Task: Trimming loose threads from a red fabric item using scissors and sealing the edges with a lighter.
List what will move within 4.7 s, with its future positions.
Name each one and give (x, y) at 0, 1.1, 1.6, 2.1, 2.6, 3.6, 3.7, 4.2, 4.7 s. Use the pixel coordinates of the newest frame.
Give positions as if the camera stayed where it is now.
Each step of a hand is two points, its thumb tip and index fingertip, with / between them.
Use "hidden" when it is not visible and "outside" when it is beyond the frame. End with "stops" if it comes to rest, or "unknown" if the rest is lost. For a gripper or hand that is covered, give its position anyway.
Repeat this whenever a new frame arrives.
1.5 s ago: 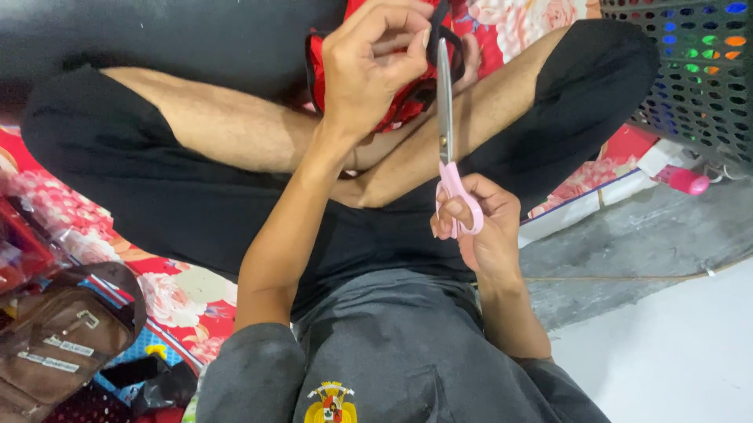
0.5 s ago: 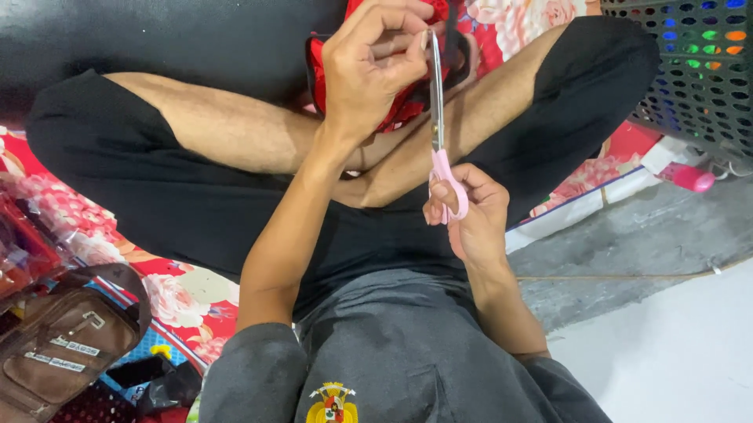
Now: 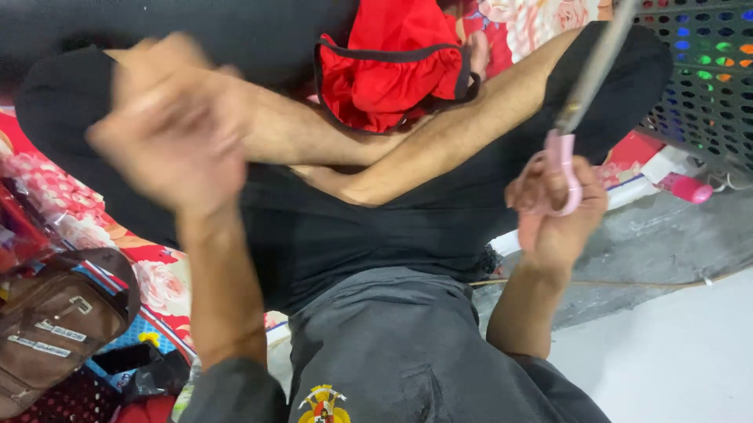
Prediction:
pink-handled scissors: (567, 120) (646, 156) (600, 169) (588, 174) hidden hidden hidden hidden hidden
red fabric item with black trim: (394, 65) (394, 65) (388, 66) (376, 64) (377, 66) (383, 63) (383, 61) (384, 55) (404, 54)
red lighter with metal top: hidden hidden hidden hidden hidden hidden hidden (645, 172) (484, 140)
left hand: (160, 94)/(159, 104) (418, 107)/(452, 34) (415, 71)/(412, 29) (407, 66)/(405, 32) (401, 69)/(405, 41) (395, 73)/(383, 25) (396, 79)/(378, 44) (399, 84)/(393, 56) (408, 104)/(405, 82)
right hand: (561, 167)/(557, 169) (600, 210)/(619, 201) (576, 195)/(591, 203) (581, 179)/(583, 177) (562, 164)/(578, 172) (549, 175)/(555, 167) (545, 172)/(554, 164) (653, 157)/(672, 159) (416, 113)/(433, 82)

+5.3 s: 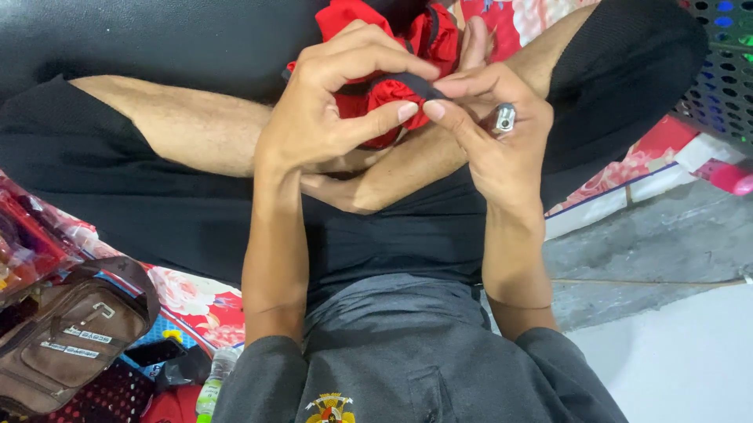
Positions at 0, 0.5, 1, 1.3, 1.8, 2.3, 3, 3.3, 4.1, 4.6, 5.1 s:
red fabric item with black trim: (394, 80) (388, 79) (391, 80) (393, 80) (392, 77) (393, 76) (397, 67) (387, 64) (394, 59) (403, 66) (413, 73)
red lighter with metal top: (502, 120) (495, 66) (470, 85) (458, 89) (468, 83) (474, 134) (458, 142) (444, 160) (445, 161) (450, 167) (458, 157)
left hand: (414, 118)/(427, 76) (410, 87)/(408, 78) (412, 97)/(416, 76) (413, 100)/(417, 79) (414, 95)/(417, 80) (410, 93)/(413, 81) (403, 120)/(391, 90) (394, 113)/(383, 106) (405, 93)/(392, 86) (414, 89)/(403, 40) (418, 101)/(404, 71)
right hand: (429, 108)/(447, 91) (504, 74)/(476, 59) (476, 93)/(469, 38) (470, 70)/(448, 86) (505, 71)/(447, 73) (512, 113)/(446, 71) (427, 100)/(440, 99) (428, 106)/(434, 111) (432, 111)/(436, 121) (438, 117)/(432, 122) (449, 99)/(458, 111)

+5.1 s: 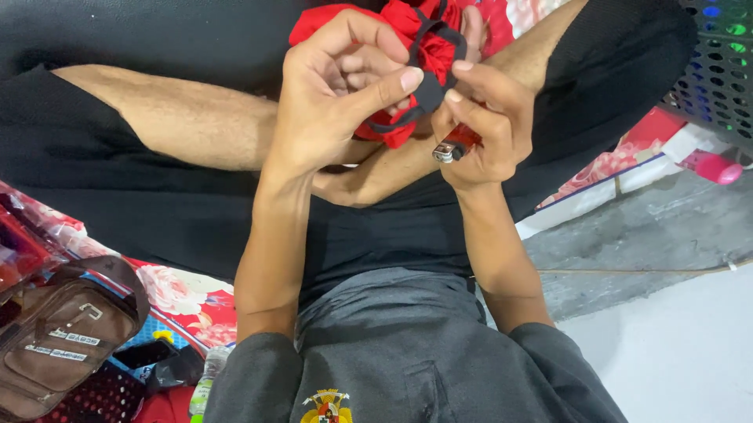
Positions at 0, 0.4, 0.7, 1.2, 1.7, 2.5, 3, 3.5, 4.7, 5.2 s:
pink-handled scissors: hidden hidden hidden hidden hidden (588, 162) (663, 164) (464, 186) (456, 184) (455, 184)
red fabric item with black trim: (406, 59) (395, 46) (396, 48) (397, 65) (402, 65) (421, 52) (394, 63) stops
red lighter with metal top: (453, 146) (466, 135) (462, 138) (499, 144) hidden hidden hidden hidden hidden hidden
left hand: (412, 87)/(397, 56) (412, 87)/(427, 60) (419, 102)/(425, 65) (405, 83)/(413, 47) (403, 71)/(386, 52) (403, 59)/(382, 38) (409, 61)/(378, 42) (422, 80)/(382, 58) (408, 79)/(363, 72) (409, 83)/(366, 73)
right hand: (443, 86)/(453, 98) (448, 77)/(463, 87) (440, 81)/(454, 86) (473, 101)/(478, 93) (597, 147)/(598, 140) (585, 166)/(596, 154) (620, 226)/(634, 205) (476, 261)/(453, 222) (492, 228)/(465, 237) (497, 224)/(471, 235)

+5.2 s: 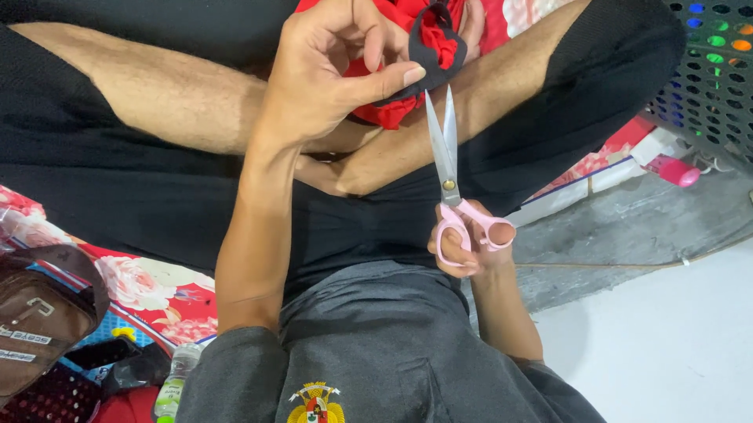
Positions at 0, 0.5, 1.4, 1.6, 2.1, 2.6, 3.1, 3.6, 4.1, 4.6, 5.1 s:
pink-handled scissors: (448, 183) (443, 179) (444, 176) (442, 173) (446, 169) (457, 166) (561, 51) (569, 63) (695, 192) (531, 21) (503, 27)
left hand: (415, 80)/(375, 67) (415, 74)/(373, 66) (416, 70)/(373, 63) (417, 73)/(375, 65) (420, 73)/(377, 65) (417, 64)/(382, 61) (428, 77)/(392, 63) (430, 80)/(387, 77) (435, 74)/(420, 69) (397, 74)/(391, 48) (390, 97)/(401, 82)
right hand: (489, 224)/(463, 234) (476, 216)/(449, 226) (471, 213)/(449, 225) (470, 208)/(447, 220) (480, 217)/(447, 221) (490, 229)/(466, 218) (464, 102)/(491, 86) (473, 116)/(514, 107) (619, 179)/(641, 185) (429, 79)/(454, 70) (413, 73)/(478, 12)

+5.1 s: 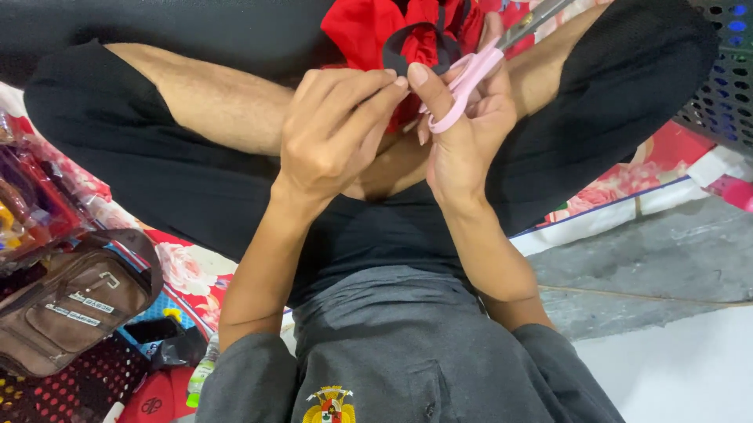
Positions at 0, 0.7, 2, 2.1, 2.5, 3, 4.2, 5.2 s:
pink-handled scissors: (514, 32) (524, 52) (440, 168) (420, 187) (409, 175) (409, 172) (481, 124) (435, 180)
red fabric item with black trim: (400, 47) (383, 57) (392, 46) (394, 46) (391, 45) (392, 45) (381, 62) (392, 47)
left hand: (395, 98)/(403, 83) (204, 188)/(180, 187) (375, 93)/(370, 77) (374, 95)/(372, 79) (380, 94)/(374, 81) (384, 96)/(377, 81) (206, 167)/(181, 164) (409, 102)/(409, 69)
right hand: (421, 76)/(491, 17) (410, 87)/(448, 75) (428, 252)/(425, 201) (428, 256)/(422, 235) (419, 238)/(419, 230) (415, 234)/(418, 224) (431, 179)/(441, 174) (454, 241)/(446, 232)

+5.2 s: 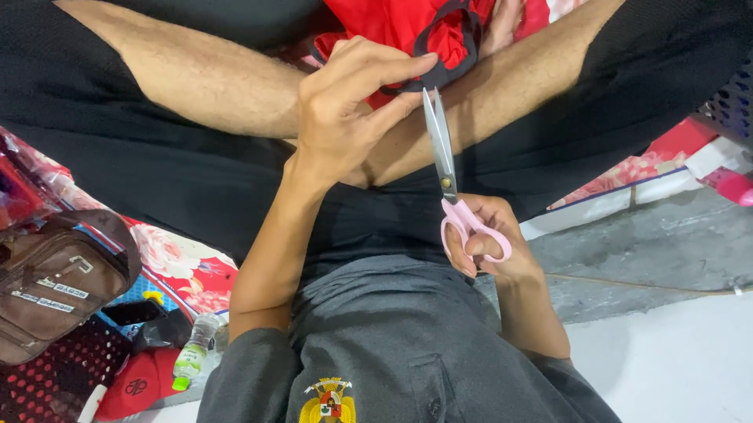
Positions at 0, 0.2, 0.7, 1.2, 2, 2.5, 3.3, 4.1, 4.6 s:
pink-handled scissors: (447, 182) (444, 180) (441, 178) (441, 175) (445, 179) (438, 180) (562, 80) (567, 72) (580, 61)
left hand: (424, 100)/(429, 66) (425, 102)/(429, 68) (424, 102)/(426, 66) (423, 99)/(425, 65) (418, 100)/(421, 66) (420, 101)/(419, 65) (418, 102)/(422, 52) (420, 97)/(413, 75) (410, 87)/(406, 73)
right hand: (466, 247)/(455, 236) (460, 245)/(452, 234) (444, 246)/(444, 224) (449, 241)/(443, 220) (496, 222)/(464, 233) (487, 224)/(457, 233) (463, 118)/(493, 112) (440, 90)/(500, 72) (450, 86)/(490, 83)

